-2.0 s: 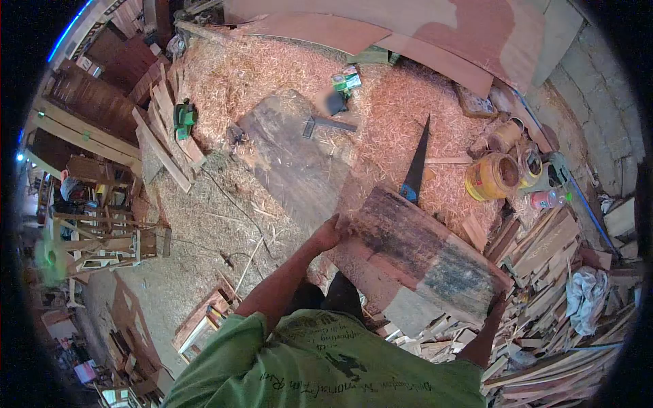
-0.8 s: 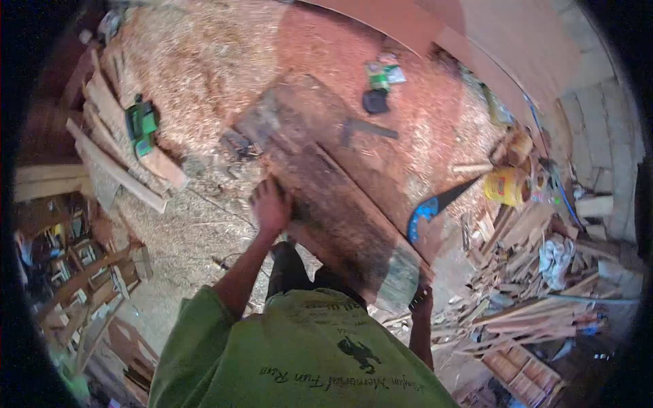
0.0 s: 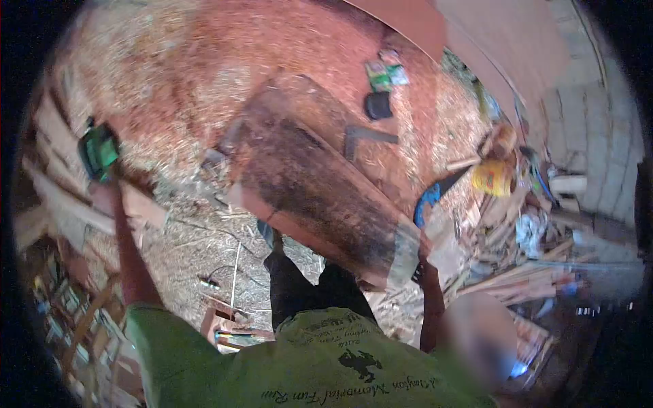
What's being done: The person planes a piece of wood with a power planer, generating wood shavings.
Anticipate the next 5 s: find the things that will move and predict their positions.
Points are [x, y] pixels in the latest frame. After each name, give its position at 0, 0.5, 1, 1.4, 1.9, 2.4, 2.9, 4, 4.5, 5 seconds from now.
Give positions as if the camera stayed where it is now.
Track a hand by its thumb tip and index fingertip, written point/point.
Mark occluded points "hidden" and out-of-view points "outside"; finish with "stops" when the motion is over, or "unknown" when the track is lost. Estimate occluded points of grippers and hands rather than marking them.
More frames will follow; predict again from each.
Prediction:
weathered wooden plank: [321, 204] [330, 215] [338, 216] [355, 229] [349, 225] [349, 225] [365, 227] [370, 237] [378, 258] [376, 267]
green electric planer: [100, 151] [104, 158] [158, 264] [321, 345] [448, 312] [429, 284] [429, 301] [405, 300] [393, 304] [353, 293]
left hand: [109, 166]/[97, 176] [104, 151]/[98, 157] [144, 263]/[143, 260] [300, 363]/[295, 353] [441, 318]/[432, 308] [428, 307]/[422, 298] [354, 252]/[331, 240] [359, 251]/[335, 241] [349, 250]/[335, 231] [348, 282]/[340, 276]
right hand: [421, 257]/[416, 263] [426, 241]/[431, 243] [416, 218]/[425, 213] [436, 241]/[441, 234] [451, 269]/[451, 262] [427, 290]/[423, 276] [428, 305]/[427, 295] [402, 313]/[407, 294] [387, 311]/[391, 293] [341, 292]/[347, 271]

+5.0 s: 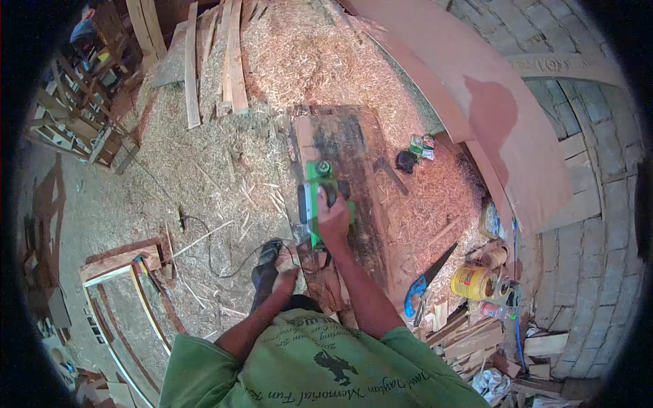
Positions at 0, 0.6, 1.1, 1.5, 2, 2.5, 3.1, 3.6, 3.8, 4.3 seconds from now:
weathered wooden plank: [354, 199] [327, 191] [342, 213] [357, 228] [358, 207] [357, 193] [348, 195] [348, 209] [348, 209] [352, 221]
green electric planer: [325, 201] [309, 117] [337, 259] [350, 320] [344, 273] [331, 213] [312, 145] [315, 175] [340, 270] [349, 310]
left hand: [300, 274]/[296, 268] [330, 273]/[316, 249] [314, 202]/[298, 175] [330, 205]/[322, 181] [335, 203]/[322, 184] [284, 206]/[274, 197] [328, 274]/[316, 257] [302, 257]/[307, 262] [295, 233]/[301, 237] [292, 228]/[317, 235]
right hand: [320, 191]/[331, 193] [306, 91]/[313, 108] [332, 266]/[345, 262] [341, 339]/[352, 332] [334, 289]/[347, 284] [324, 212]/[336, 215] [311, 123]/[320, 135] [313, 154]/[325, 163] [338, 277]/[350, 270] [341, 326]/[353, 318]

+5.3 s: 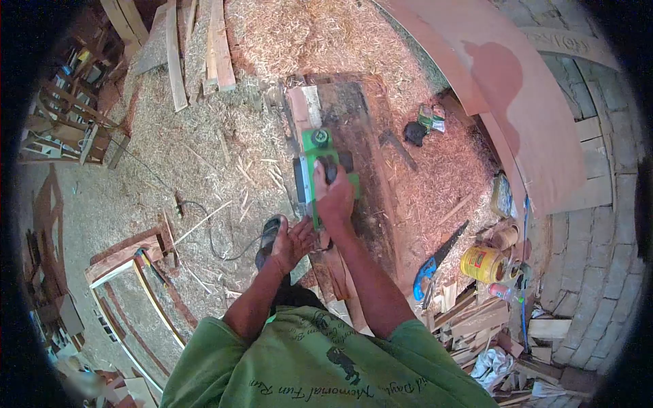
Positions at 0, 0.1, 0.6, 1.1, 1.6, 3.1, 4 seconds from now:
weathered wooden plank: [355, 182] [356, 181] [334, 193] [356, 203] [353, 192] [344, 180] [345, 190]
green electric planer: [322, 173] [317, 152] [302, 106] [371, 316] [368, 280] [350, 231] [344, 260]
left hand: [283, 217]/[310, 219] [283, 216]/[309, 218] [283, 206]/[304, 209] [323, 212]/[314, 197] [318, 210]/[315, 202] [311, 189]/[304, 185] [305, 183]/[309, 184]
right hand: [316, 167]/[332, 167] [312, 138]/[329, 141] [295, 75]/[308, 92] [369, 330]/[378, 324] [367, 294]/[372, 290] [352, 232]/[361, 227] [339, 276]/[349, 272]

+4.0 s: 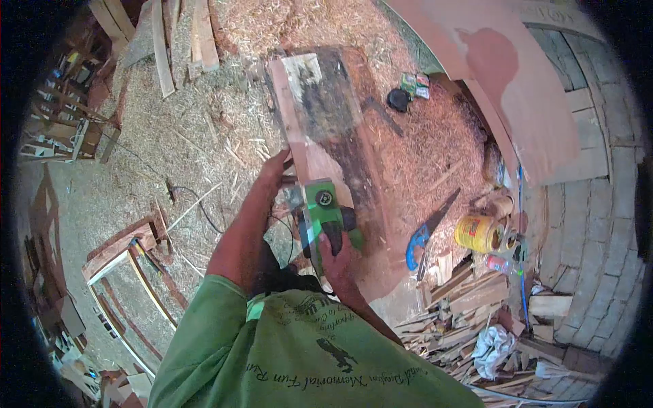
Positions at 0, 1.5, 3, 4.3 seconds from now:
weathered wooden plank: [326, 153] [332, 164] [321, 173] [323, 158]
green electric planer: [328, 221] [356, 271] [316, 117] [353, 120]
left hand: [286, 147]/[292, 151] [285, 148]/[306, 142] [278, 150]/[299, 143] [299, 150]/[293, 150]
right hand: [322, 237]/[334, 234] [352, 290]/[364, 283] [316, 102]/[327, 106] [348, 109]/[357, 114]

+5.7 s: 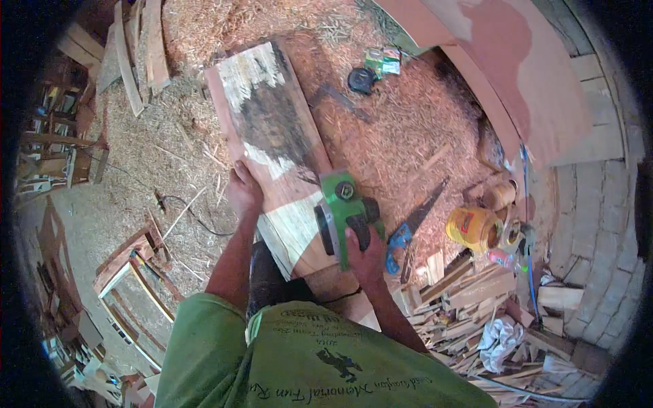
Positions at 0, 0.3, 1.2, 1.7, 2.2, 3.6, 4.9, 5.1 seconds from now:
weathered wooden plank: [284, 161] [274, 151] [287, 162] [286, 155] [277, 145] [277, 149] [288, 160] [278, 152]
green electric planer: [347, 214] [316, 131] [358, 249] [352, 219] [287, 69] [324, 159] [335, 251] [321, 201]
right hand: [346, 231]/[361, 226] [311, 125]/[331, 128] [359, 269]/[369, 255] [350, 240]/[362, 235] [279, 45]/[293, 59] [318, 162]/[334, 164] [332, 271]/[347, 266] [315, 216]/[332, 213]

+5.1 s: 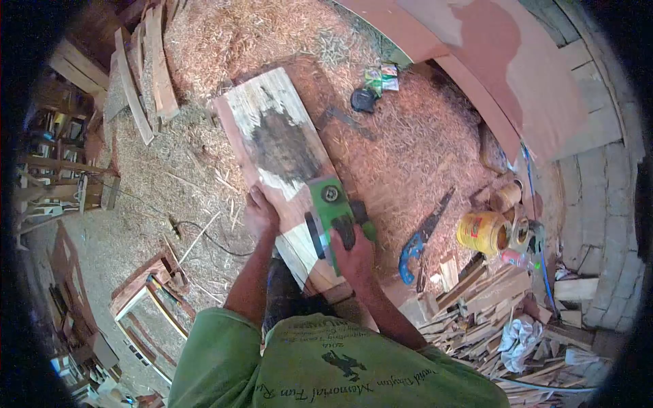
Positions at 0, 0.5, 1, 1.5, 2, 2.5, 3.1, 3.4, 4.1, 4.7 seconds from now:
weathered wooden plank: [291, 175] [286, 170] [293, 180] [299, 181] [294, 172] [291, 175] [300, 189] [290, 178] [285, 176] [297, 185]
green electric planer: [336, 219] [278, 92] [327, 181] [371, 255] [321, 142] [284, 81] [358, 281] [336, 225] [255, 75] [346, 292]
right hand: [331, 233]/[347, 230] [262, 65]/[282, 75] [319, 185]/[334, 172] [372, 276]/[385, 267] [313, 132]/[329, 133] [268, 55]/[286, 72] [358, 300]/[370, 296] [330, 240]/[345, 233] [239, 51]/[258, 64] [343, 313]/[360, 300]

